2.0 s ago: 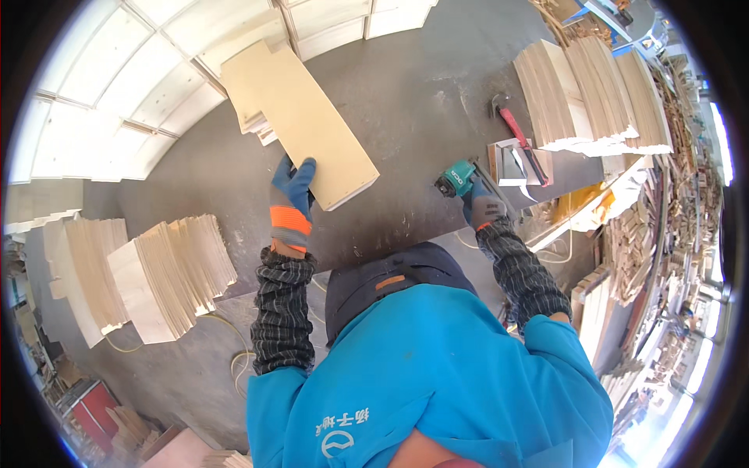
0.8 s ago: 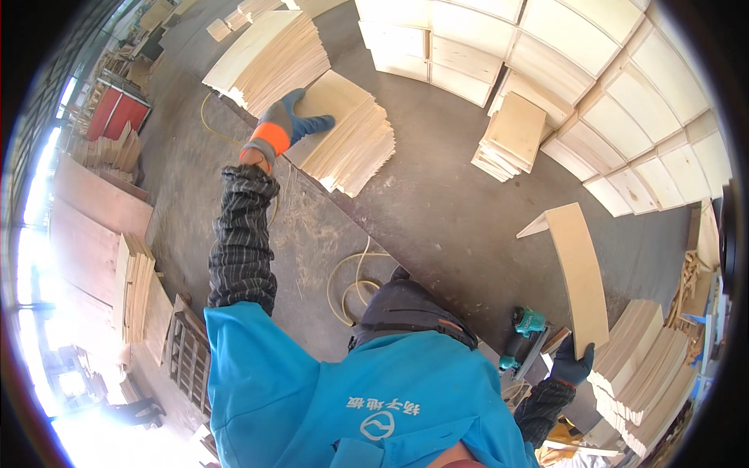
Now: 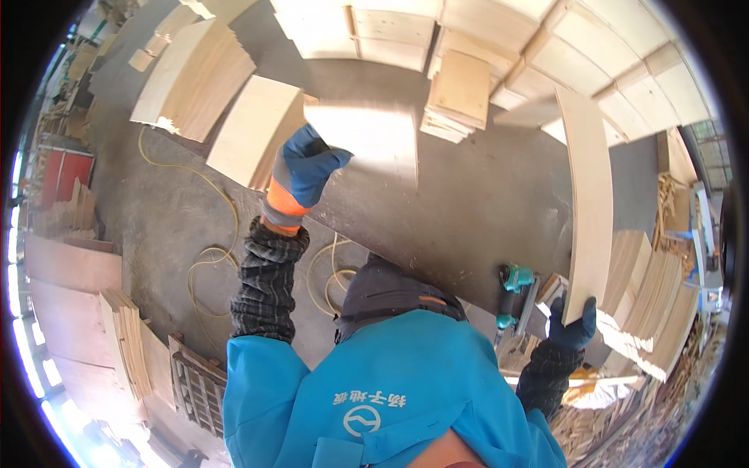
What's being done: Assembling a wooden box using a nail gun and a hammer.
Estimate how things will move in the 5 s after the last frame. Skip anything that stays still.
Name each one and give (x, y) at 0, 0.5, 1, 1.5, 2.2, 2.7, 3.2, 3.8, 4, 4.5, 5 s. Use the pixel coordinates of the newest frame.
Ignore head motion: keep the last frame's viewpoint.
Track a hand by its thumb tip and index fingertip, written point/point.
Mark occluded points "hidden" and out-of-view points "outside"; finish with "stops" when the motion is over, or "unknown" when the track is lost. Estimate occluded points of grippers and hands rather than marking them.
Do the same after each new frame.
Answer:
long plywood panel with attached end piece: (591, 201) (577, 184) (572, 202) (538, 179) (526, 185) (525, 188) (526, 184) (526, 190) (523, 190) (519, 204) (511, 214)
small square plywood panel: (366, 146) (411, 190) (438, 241) (475, 231) hidden hidden hidden hidden hidden (499, 245) (497, 244)
left hand: (344, 152)/(344, 132) (380, 201)/(380, 198) (412, 233)/(418, 226) (469, 232)/(472, 227) (464, 226)/(469, 225) (473, 240)/(479, 214) (479, 235)/(484, 211) (468, 230)/(486, 213) (468, 229)/(486, 214) (476, 230)/(493, 211) (479, 233)/(491, 212)
right hand: (594, 304)/(588, 285) (578, 294)/(570, 273) (565, 299)/(562, 272) (527, 229)/(525, 220) (506, 241)/(480, 252) (514, 268)/(529, 251) (516, 261)/(527, 245) stops

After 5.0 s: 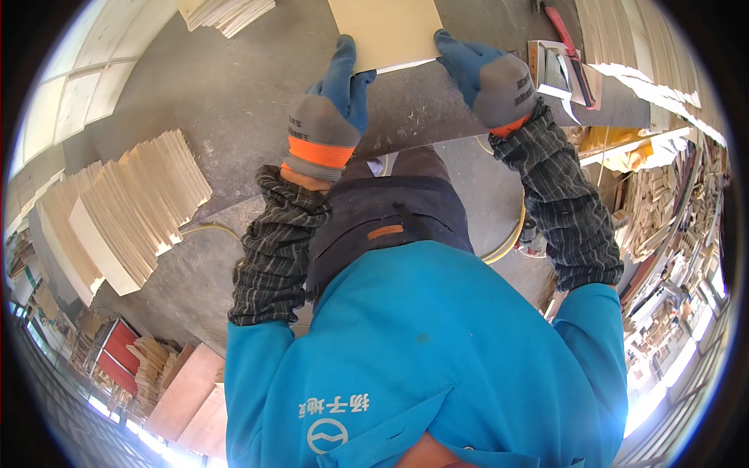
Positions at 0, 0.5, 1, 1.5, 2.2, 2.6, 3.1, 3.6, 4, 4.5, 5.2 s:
long plywood panel with attached end piece: (384, 18) (387, 19) (383, 15) (381, 7) (387, 10) (386, 8) (387, 5) (383, 3) (385, 5) (381, 2) outside
teal pneumatic nail gun: hidden hidden hidden hidden (485, 77) (519, 76) (549, 79) (523, 65) (520, 64) (569, 76) (465, 61)
left hand: (363, 75)/(350, 40) (369, 82)/(340, 40) (407, 63)/(402, 26) (400, 68)/(397, 36) (408, 67)/(400, 37) (411, 68)/(398, 37) (413, 66)/(400, 36) (416, 64)/(399, 37) (414, 66)/(401, 37) (408, 71)/(394, 37) (376, 75)/(367, 54)
right hand: (457, 65)/(444, 40) (451, 64)/(442, 38) (447, 62)/(442, 41) (446, 60)/(441, 36) (481, 108)/(514, 83) (507, 107)/(509, 102) (533, 150)/(514, 136) (518, 139)/(515, 157) (513, 129)/(493, 105) (553, 155)/(541, 164) (459, 135)/(449, 124)

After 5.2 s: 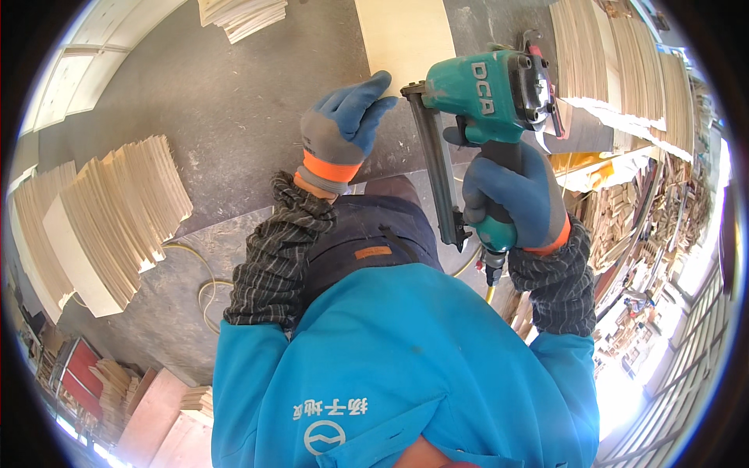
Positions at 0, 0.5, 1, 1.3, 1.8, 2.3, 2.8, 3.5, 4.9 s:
long plywood panel with attached end piece: (406, 29) (406, 27) (404, 26) (403, 27) (401, 26) (402, 26) (400, 27) outside (401, 30)
small square plywood panel: hidden hidden (408, 96) (409, 96) (412, 94) (413, 93) (419, 89) (429, 82) (419, 105)
teal pneumatic nail gun: (486, 103) (471, 96) (497, 98) (494, 98) (512, 101) (515, 99) (549, 108) (482, 102) (482, 102)
left hand: (388, 102)/(385, 82) (393, 103)/(388, 81) (389, 99)/(385, 80) (389, 100)/(384, 80) (387, 99)/(382, 78) (386, 99)/(381, 78) (389, 103)/(371, 72) (371, 84)/(380, 62) (293, 109)/(273, 96)
right hand: (482, 168)/(462, 156) (466, 163)/(453, 156) (489, 157)/(466, 142) (487, 156)/(467, 140) (503, 156)/(480, 138) (503, 152)/(482, 138) (528, 144)/(522, 150) (453, 138)/(482, 90) (449, 115)/(444, 69)

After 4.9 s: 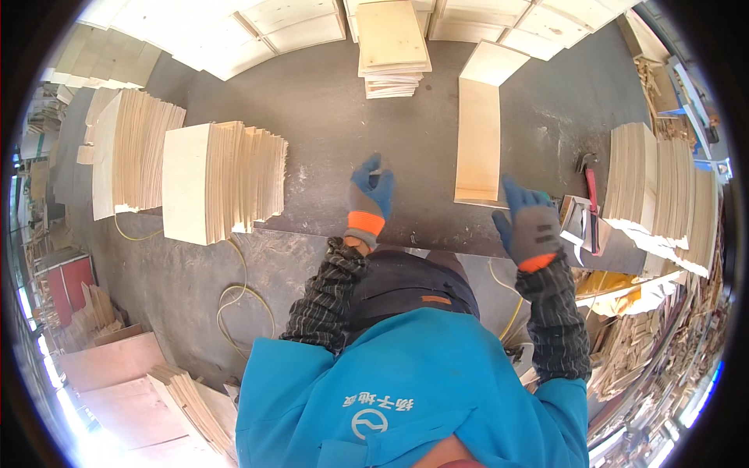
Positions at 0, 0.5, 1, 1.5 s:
long plywood panel with attached end piece: (479, 138) (479, 138) (485, 124) (491, 126)
small square plywood panel: (480, 199) (480, 199) (472, 184) (483, 186)
long flat plywood panel: (648, 178) (648, 178) (641, 163) (653, 160)
left hand: (387, 174)/(374, 158) (454, 226)/(446, 187) (450, 185)/(452, 173) (448, 186)/(437, 160)
right hand: (500, 208)/(503, 174) (612, 208)/(635, 205) (621, 202)/(637, 201) (651, 225)/(640, 214)

